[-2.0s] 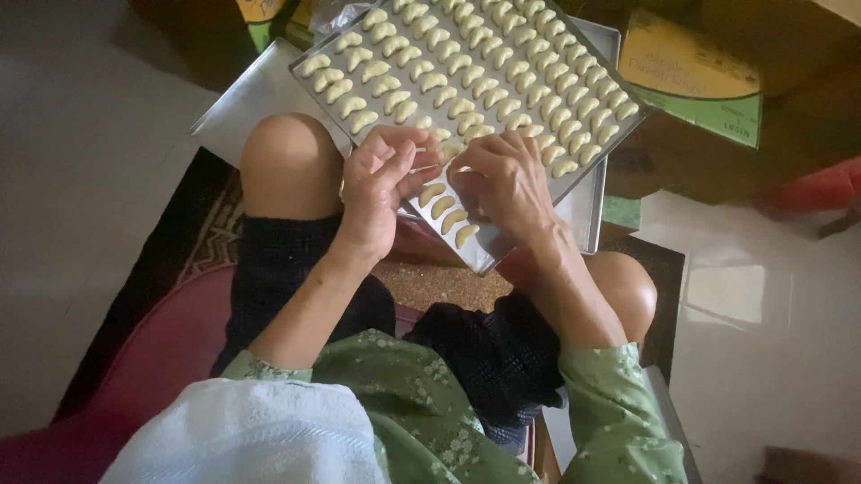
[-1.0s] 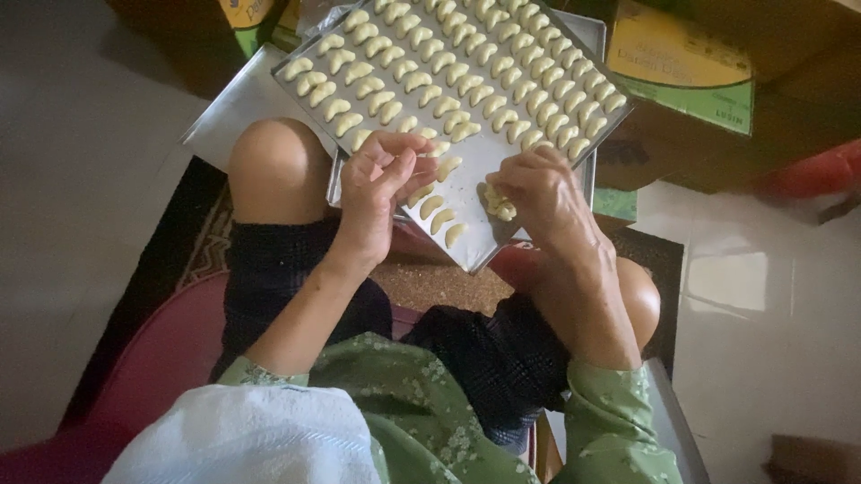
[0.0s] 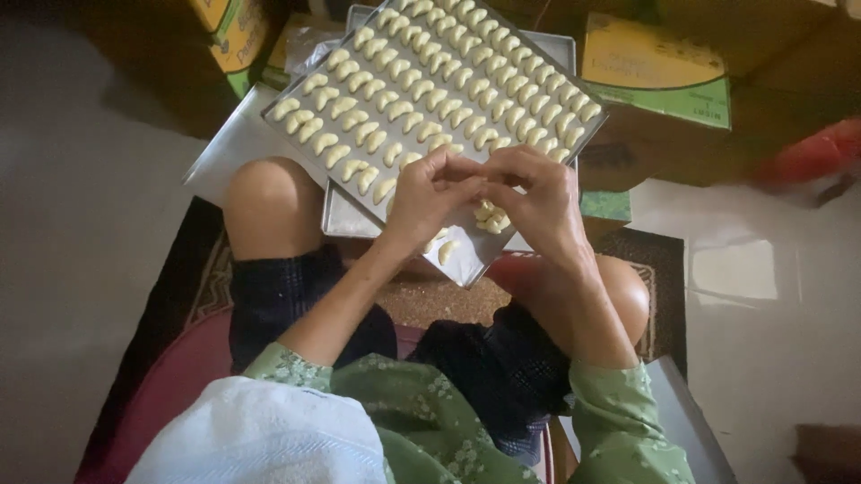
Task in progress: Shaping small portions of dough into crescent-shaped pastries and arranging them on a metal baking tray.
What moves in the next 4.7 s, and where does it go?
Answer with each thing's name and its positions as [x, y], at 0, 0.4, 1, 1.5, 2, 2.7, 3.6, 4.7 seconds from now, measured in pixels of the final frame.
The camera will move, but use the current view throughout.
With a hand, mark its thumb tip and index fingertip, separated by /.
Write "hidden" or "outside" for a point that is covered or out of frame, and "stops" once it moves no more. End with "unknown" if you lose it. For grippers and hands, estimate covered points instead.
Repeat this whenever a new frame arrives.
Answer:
small crescent dough piece: [483, 176] [496, 188] [477, 180] [469, 180] hidden hidden hidden hidden
left hand: [486, 179]/[484, 168] [497, 198]/[496, 192] [479, 184]/[478, 174] [470, 182]/[466, 159] [485, 177]/[489, 159] [485, 178]/[487, 179] [457, 140]/[507, 152] [402, 110]/[467, 124]
right hand: [478, 186]/[479, 169] [484, 195]/[482, 162] [476, 195]/[468, 170] [470, 194]/[471, 172] [483, 188]/[480, 175] [471, 198]/[483, 168] [480, 182]/[481, 166] [444, 257]/[427, 175]

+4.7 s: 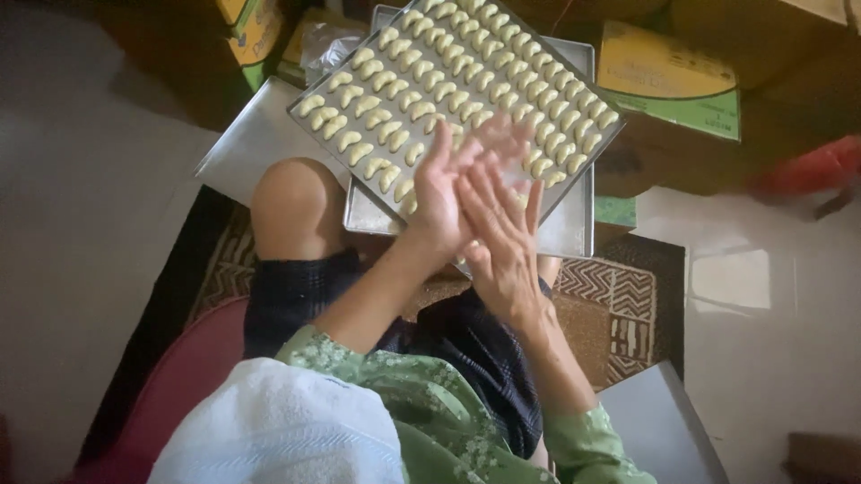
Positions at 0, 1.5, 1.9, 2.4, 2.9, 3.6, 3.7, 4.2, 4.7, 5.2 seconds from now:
left hand: [436, 113]/[492, 127] [435, 134]/[503, 126] [448, 141]/[510, 135] [449, 140]/[515, 135] [429, 129]/[494, 117] [448, 137]/[514, 131] [455, 141]/[523, 136] [440, 116]/[492, 131] [428, 125]/[498, 114] [431, 130]/[501, 117]
right hand: [474, 258]/[457, 178] [475, 273]/[457, 205] [494, 275]/[464, 191] [485, 269]/[482, 181] [490, 275]/[459, 203] [461, 229]/[466, 210] [467, 216]/[467, 210] [478, 270]/[461, 186] [473, 265]/[454, 206] [463, 237]/[450, 213]

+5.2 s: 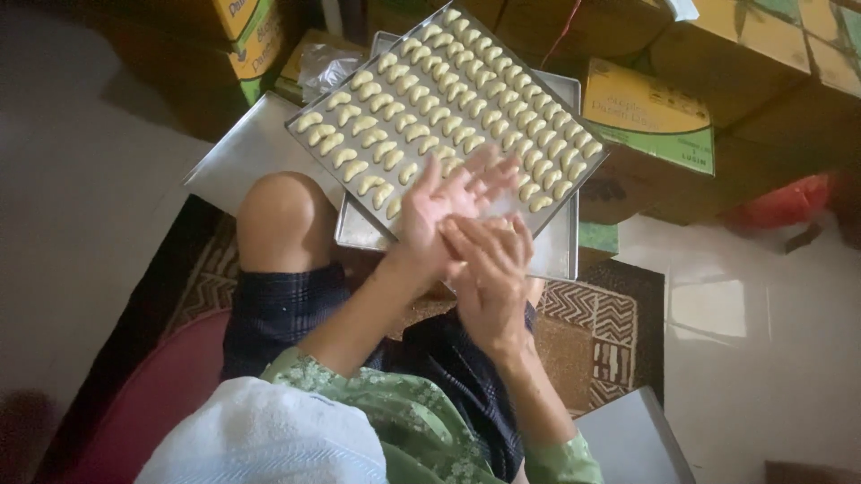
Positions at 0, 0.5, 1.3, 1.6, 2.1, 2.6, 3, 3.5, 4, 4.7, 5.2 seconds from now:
small crescent dough piece: [443, 226] [446, 228] [478, 218] [478, 212] [456, 219] [458, 215] [458, 215] [458, 215] hidden hidden hidden
small crescent dough piece: hidden hidden hidden hidden hidden hidden hidden hidden [511, 223] [510, 214] [493, 202]
left hand: [426, 152]/[494, 142] [429, 160]/[493, 152] [475, 208]/[479, 206] [470, 210]/[475, 201] [395, 197]/[405, 191] [393, 207]/[405, 200] [407, 223]/[418, 217] [425, 233]/[435, 227] [469, 223]/[477, 211] [516, 218]/[517, 200] [495, 201]/[503, 185]
right hand: [454, 255]/[442, 232] [468, 260]/[447, 210] [476, 223]/[482, 208] [478, 214]/[483, 202] [461, 219]/[463, 215] [505, 215]/[501, 204] [492, 255]/[491, 233] [500, 252]/[493, 238] [511, 229]/[508, 216] [501, 228]/[506, 214] [497, 230]/[503, 222]

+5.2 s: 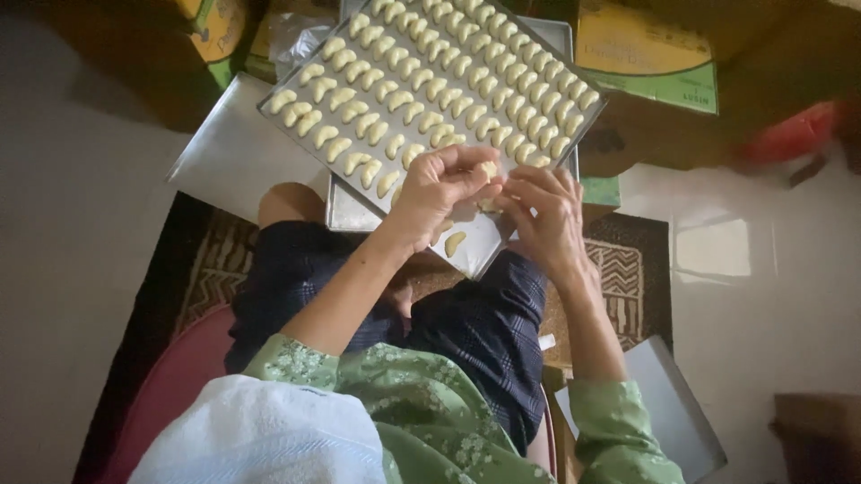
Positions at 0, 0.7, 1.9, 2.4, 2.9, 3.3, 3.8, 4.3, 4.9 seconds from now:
small crescent dough piece: [488, 171] [502, 183] [492, 186] [497, 191] [479, 199] [464, 205] [446, 213] [433, 217] [437, 216]
left hand: [490, 169]/[497, 151] [500, 177]/[506, 172] [494, 174]/[497, 169] [491, 172]/[502, 189] [491, 168]/[504, 193] [423, 121]/[482, 114] [414, 138]/[484, 129] [394, 120]/[458, 102] [393, 118]/[465, 100]
right hand: [495, 199]/[501, 191] [495, 189]/[503, 169] [516, 193]/[525, 167] [481, 199]/[505, 161] [486, 188]/[493, 170] [444, 241]/[436, 204] [458, 259]/[441, 187] [449, 297]/[429, 216] [446, 299]/[432, 214]

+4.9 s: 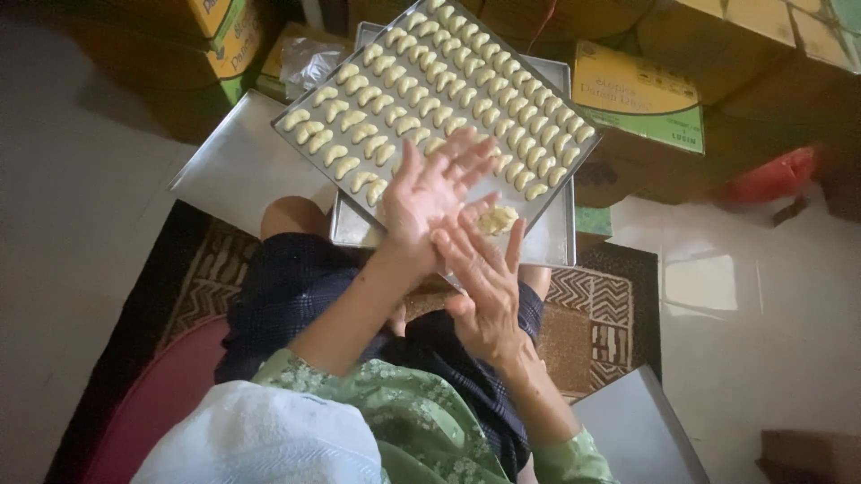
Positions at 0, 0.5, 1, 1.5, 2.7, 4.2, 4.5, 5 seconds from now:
small crescent dough piece: [441, 235] [444, 234] [434, 238] [445, 244] hidden [456, 227] [482, 210] [483, 204]
left hand: [403, 140]/[471, 128] [427, 158]/[494, 150] [404, 147]/[461, 132] [431, 161]/[494, 160] [423, 160]/[483, 156] [430, 159]/[489, 156] [471, 206]/[482, 205] [462, 200]/[472, 192]
right hand: [448, 314]/[437, 233] [455, 293]/[444, 206] [456, 296]/[436, 234] [441, 250]/[447, 235] [449, 298]/[433, 225] [455, 232]/[455, 218] [484, 218]/[486, 201] [490, 203]/[494, 189]

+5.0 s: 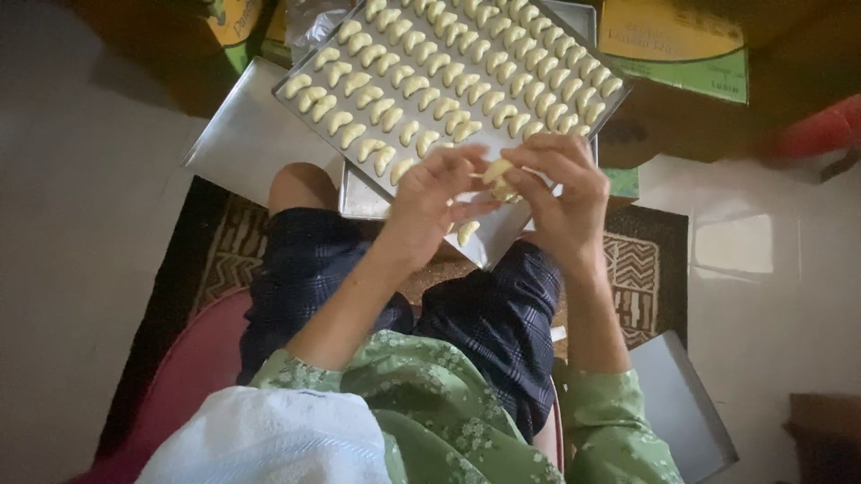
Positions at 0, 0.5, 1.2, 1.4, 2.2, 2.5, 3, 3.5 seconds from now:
small crescent dough piece: [496, 169] [471, 191] [473, 191] [473, 191] hidden hidden hidden hidden
left hand: [473, 167]/[484, 156] [387, 155]/[405, 144] [407, 166]/[422, 156] [403, 165]/[416, 155] [475, 172]/[477, 154] [513, 169]/[520, 146] [513, 182]/[523, 154] [528, 168]/[530, 159]
right hand: [504, 168]/[507, 153] [472, 189]/[475, 184] [494, 192]/[491, 187] [514, 179]/[502, 180] [528, 175]/[528, 156] [525, 173]/[520, 160] [542, 160]/[541, 146] [526, 174]/[537, 154]

